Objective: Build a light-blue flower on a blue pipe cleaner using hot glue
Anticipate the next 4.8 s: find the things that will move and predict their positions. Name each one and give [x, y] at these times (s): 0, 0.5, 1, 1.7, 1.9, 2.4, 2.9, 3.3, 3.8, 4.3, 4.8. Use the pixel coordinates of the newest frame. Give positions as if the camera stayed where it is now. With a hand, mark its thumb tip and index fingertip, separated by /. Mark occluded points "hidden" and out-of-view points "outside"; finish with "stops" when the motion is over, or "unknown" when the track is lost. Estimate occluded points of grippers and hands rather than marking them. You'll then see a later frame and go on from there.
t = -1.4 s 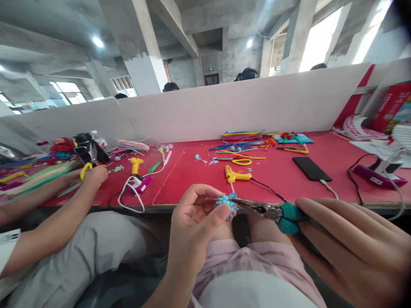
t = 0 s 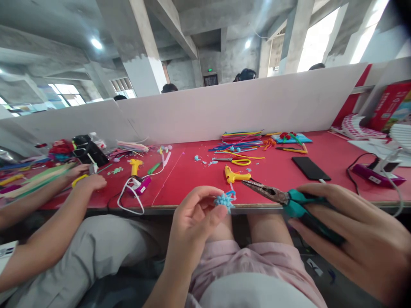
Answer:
light-blue flower on blue pipe cleaner: [225, 202] [227, 206] [232, 209] [228, 209] [228, 209] [227, 208] [226, 210] [226, 206] [223, 202] stops
teal-handled needle-nose pliers: [287, 200] [280, 220] [283, 217] [279, 225] [278, 225] [277, 222] [276, 220] [276, 216] [283, 217] [279, 219] [274, 221]
left hand: [225, 204]/[220, 195] [226, 206]/[223, 194] [232, 213]/[231, 196] [236, 216]/[226, 200] [235, 217]/[225, 200] [232, 215]/[225, 200] [230, 210]/[224, 203] [233, 212]/[224, 196] [221, 204]/[218, 192] [225, 209]/[217, 195] [227, 211]/[218, 198]
right hand: [303, 221]/[295, 217] [294, 240]/[291, 236] [294, 238]/[291, 237] [290, 246]/[288, 244] [289, 248]/[287, 246] [292, 242]/[289, 244] [295, 244]/[287, 236] [299, 231]/[291, 230] [297, 243]/[298, 241] [293, 243]/[293, 241] [288, 245]/[282, 243]

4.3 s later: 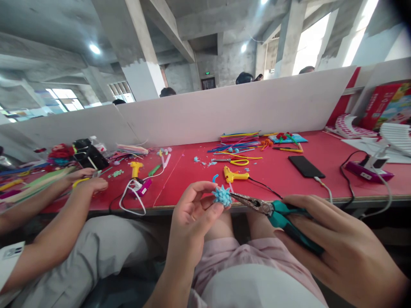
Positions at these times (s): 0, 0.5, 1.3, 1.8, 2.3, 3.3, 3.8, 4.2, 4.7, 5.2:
light-blue flower on blue pipe cleaner: [222, 196] [221, 198] [221, 199] [220, 201] [220, 204] [221, 199] [221, 200] [220, 202] stops
left hand: [223, 201]/[216, 190] [225, 203]/[217, 192] [223, 202]/[216, 193] [224, 202]/[216, 195] [220, 201]/[216, 199] [219, 204]/[215, 196] [223, 204]/[215, 197] [222, 203]/[215, 201] [219, 207]/[213, 199] [216, 205]/[213, 196]
right hand: [284, 230]/[284, 229] [280, 233]/[275, 231] [275, 237]/[271, 237] [279, 228]/[276, 226] [281, 230]/[278, 223] [281, 231]/[278, 229] [284, 233]/[277, 227] [282, 231]/[278, 223] [286, 234]/[280, 232] [289, 232]/[285, 226]

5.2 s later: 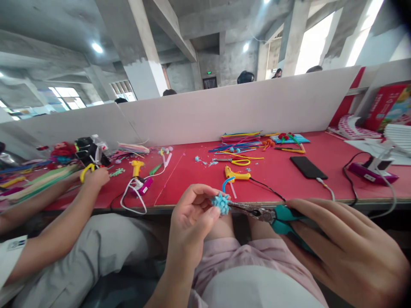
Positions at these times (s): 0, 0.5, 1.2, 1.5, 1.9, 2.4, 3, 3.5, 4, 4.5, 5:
teal-handled needle-nose pliers: [275, 217] [274, 215] [273, 215] [271, 218] [271, 212] [275, 214] [273, 213] [274, 213] [282, 213] [273, 215] [273, 215]
right hand: [292, 234]/[288, 228] [291, 232]/[285, 226] [288, 234]/[284, 227] [284, 239]/[277, 235] [287, 227]/[283, 224] [286, 232]/[283, 229] [285, 232]/[281, 233] [287, 234]/[282, 228] [291, 234]/[289, 230] [286, 236]/[283, 235] [288, 236]/[283, 231]

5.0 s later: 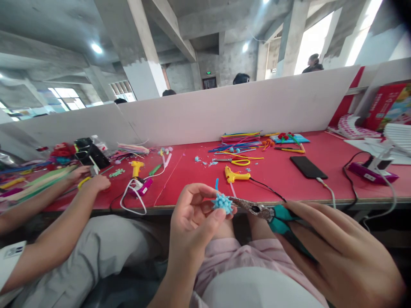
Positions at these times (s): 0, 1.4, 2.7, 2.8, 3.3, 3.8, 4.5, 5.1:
right hand: [288, 236]/[283, 231] [280, 238]/[276, 237] [287, 234]/[279, 223] [285, 230]/[282, 223] [285, 238]/[281, 233] stops

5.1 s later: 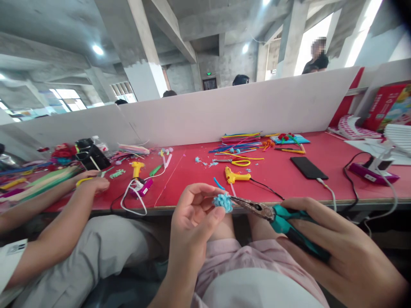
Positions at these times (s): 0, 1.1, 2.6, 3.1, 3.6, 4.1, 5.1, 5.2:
right hand: [284, 238]/[282, 236] [288, 235]/[284, 225] [286, 231]/[285, 232] [286, 235]/[283, 228] [286, 236]/[284, 236] [288, 234]/[281, 230] [287, 238]/[287, 243] [284, 237]/[286, 242]

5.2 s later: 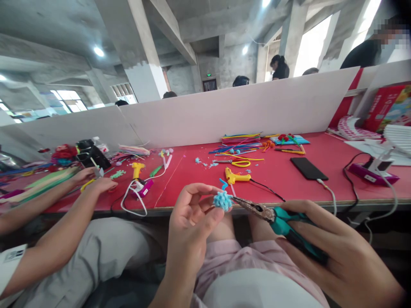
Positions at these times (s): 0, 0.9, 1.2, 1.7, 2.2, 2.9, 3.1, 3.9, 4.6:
teal-handled needle-nose pliers: [274, 216] [274, 215] [274, 216] [274, 215] [273, 213] [270, 209] [271, 206] [273, 216] [273, 217]
left hand: [222, 207]/[210, 193] [228, 210]/[215, 194] [226, 209]/[213, 194] [229, 208]/[216, 194] [228, 206]/[218, 196] [229, 208]/[218, 194] [231, 208]/[223, 194] [228, 212]/[216, 194] [227, 209]/[217, 195]
right hand: [284, 238]/[287, 243] [285, 236]/[284, 238] [286, 237]/[283, 237] [289, 236]/[286, 238] [289, 233]/[283, 226] [283, 229]/[277, 222] [284, 224]/[285, 223] [285, 238]/[278, 234] [285, 238]/[276, 232]

